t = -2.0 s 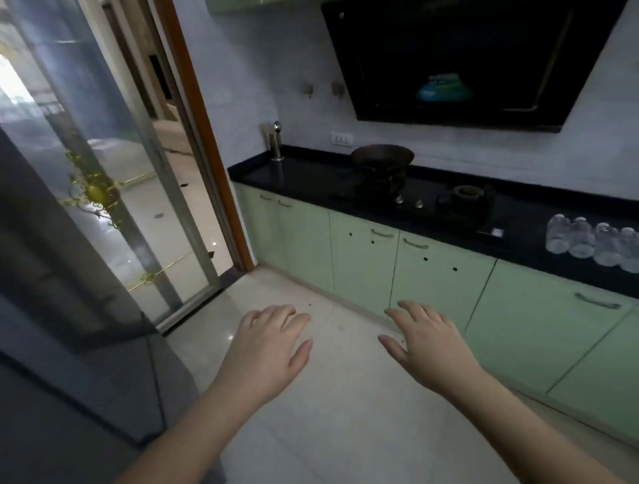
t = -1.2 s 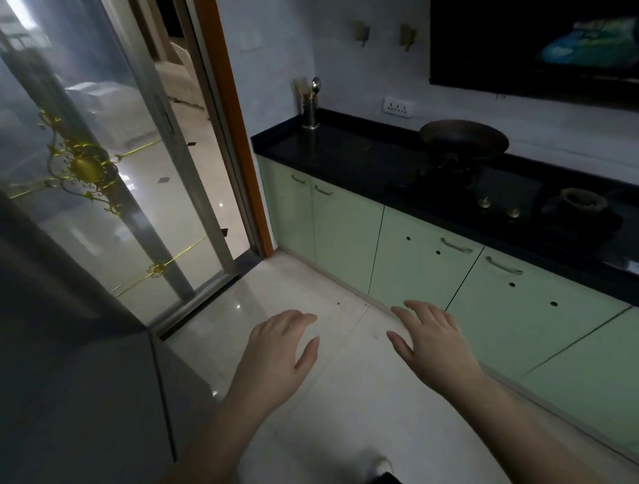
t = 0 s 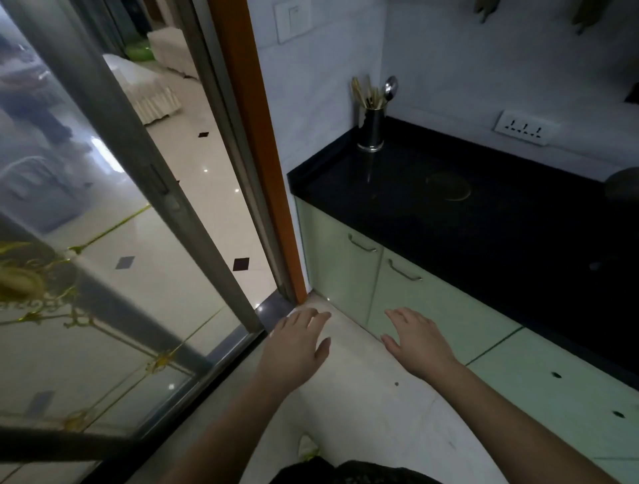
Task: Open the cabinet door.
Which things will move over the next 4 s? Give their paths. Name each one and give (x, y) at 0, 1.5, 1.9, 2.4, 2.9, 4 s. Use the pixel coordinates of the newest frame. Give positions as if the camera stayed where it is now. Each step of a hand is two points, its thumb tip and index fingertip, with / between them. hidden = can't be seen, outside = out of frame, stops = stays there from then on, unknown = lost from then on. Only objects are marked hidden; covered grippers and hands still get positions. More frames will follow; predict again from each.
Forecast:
light green cabinet door: (339, 264) (331, 257) (328, 260) (302, 252) (298, 257) (272, 259)
light green cabinet door: (434, 307) (441, 337) (437, 349) (434, 380) (467, 410) (476, 404)
left hand: (329, 336)/(329, 311) (360, 262)/(371, 243) (342, 270)/(356, 255) (308, 286)/(301, 278) (295, 281)/(285, 267) (227, 261)/(234, 256)
right hand: (383, 331)/(387, 308) (373, 282)/(388, 276) (362, 289)/(378, 308) (378, 357)/(393, 376) (442, 472)/(460, 439) (304, 318)/(315, 320)

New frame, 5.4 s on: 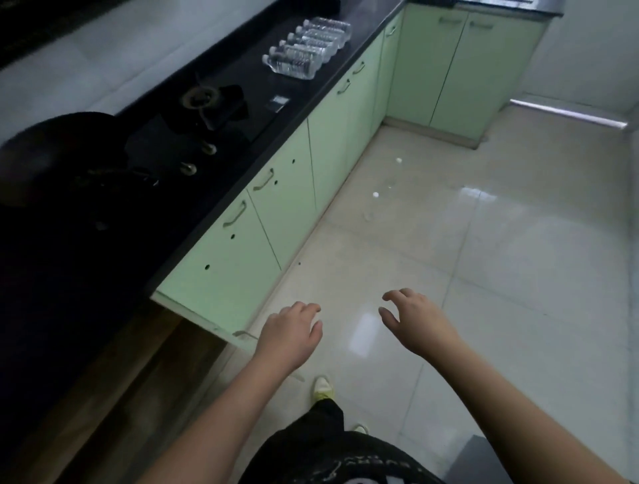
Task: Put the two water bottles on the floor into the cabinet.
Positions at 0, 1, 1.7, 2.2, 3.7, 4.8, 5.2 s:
clear water bottle with white cap: (372, 207) (372, 207) (372, 207) (372, 207) (372, 207) (445, 98) (465, 52)
clear water bottle with white cap: (394, 174) (394, 174) (394, 174) (394, 174) (394, 174) (455, 91) (468, 40)
left hand: (319, 319)/(317, 304) (439, 184)/(438, 181) (426, 126)/(417, 123) (412, 109)/(402, 107) (382, 207)/(368, 214) (449, 94)/(445, 110) (470, 51)/(457, 65)
right hand: (381, 305)/(384, 294) (490, 187)/(493, 180) (466, 116)/(464, 112) (448, 96)/(439, 91) (395, 180)/(393, 174) (460, 95)/(453, 109) (473, 39)/(462, 56)

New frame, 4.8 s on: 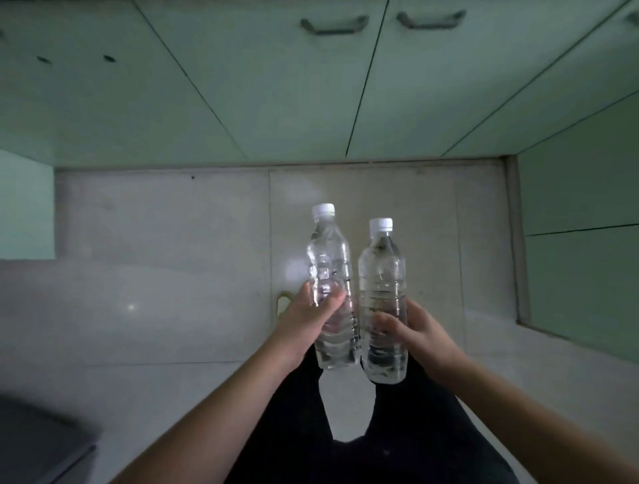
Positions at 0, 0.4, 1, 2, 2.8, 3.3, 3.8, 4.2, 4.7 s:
clear water bottle with white cap: (332, 287) (306, 326) outside outside outside outside outside outside outside
clear water bottle with white cap: (382, 301) (428, 303) (180, 470) outside outside outside outside outside outside
left hand: (349, 292)/(344, 294) (346, 346)/(326, 301) outside outside outside outside outside outside outside
right hand: (374, 319)/(373, 306) (437, 332)/(400, 300) outside/(181, 464) outside outside outside outside outside outside

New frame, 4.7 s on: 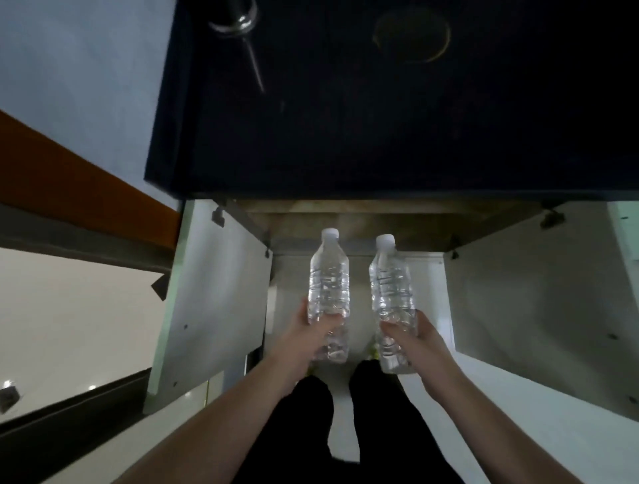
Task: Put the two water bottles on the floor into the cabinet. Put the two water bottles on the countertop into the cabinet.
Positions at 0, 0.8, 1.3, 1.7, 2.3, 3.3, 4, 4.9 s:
clear water bottle with white cap: (329, 296) (312, 222) (312, 204) (316, 200) (313, 180) (308, 178) hidden hidden
clear water bottle with white cap: (392, 304) (351, 227) (340, 204) (339, 203) (332, 181) (327, 179) hidden hidden
left hand: (344, 317)/(332, 302) (324, 240)/(312, 230) (323, 212)/(312, 211) (318, 233)/(309, 210) (307, 210)/(310, 192) (312, 211)/(307, 185) (339, 397)/(343, 363) outside
right hand: (380, 323)/(389, 311) (344, 240)/(349, 239) (329, 214)/(346, 202) (334, 234)/(344, 211) (340, 222)/(334, 192) (341, 219)/(339, 189) (391, 430)/(397, 400) outside

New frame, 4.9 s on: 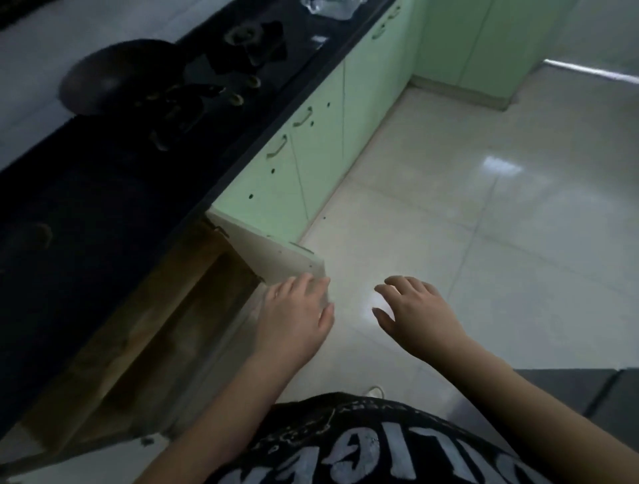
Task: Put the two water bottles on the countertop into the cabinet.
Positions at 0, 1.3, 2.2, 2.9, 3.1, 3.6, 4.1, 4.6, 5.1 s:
clear water bottle with white cap: hidden outside outside outside outside outside (332, 1) (350, 3) (359, 10)
left hand: (329, 299)/(324, 277) (485, 118)/(481, 115) (371, 4)/(360, 15) outside outside outside outside outside outside
right hand: (380, 318)/(386, 301) (550, 122)/(553, 122) (434, 2)/(433, 4) outside outside outside outside outside outside

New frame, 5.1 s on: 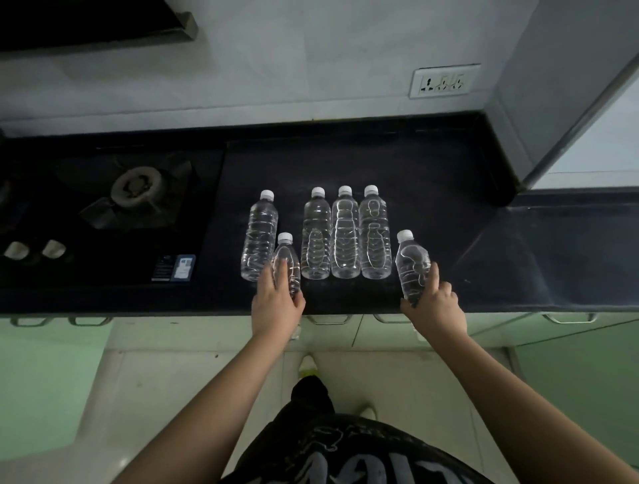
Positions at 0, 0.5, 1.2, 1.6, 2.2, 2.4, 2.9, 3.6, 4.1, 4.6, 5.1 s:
clear water bottle with white cap: (286, 279) (285, 285) (272, 372) outside outside outside outside outside outside outside outside
clear water bottle with white cap: (415, 279) (417, 290) (401, 368) (285, 446) outside outside outside outside outside outside outside
left hand: (299, 290)/(282, 259) (304, 306)/(280, 265) (289, 395)/(254, 366) outside outside outside outside outside outside outside outside
right hand: (402, 299)/(438, 263) (409, 316)/(440, 273) (396, 402)/(410, 364) outside/(279, 456) outside outside outside outside outside outside outside

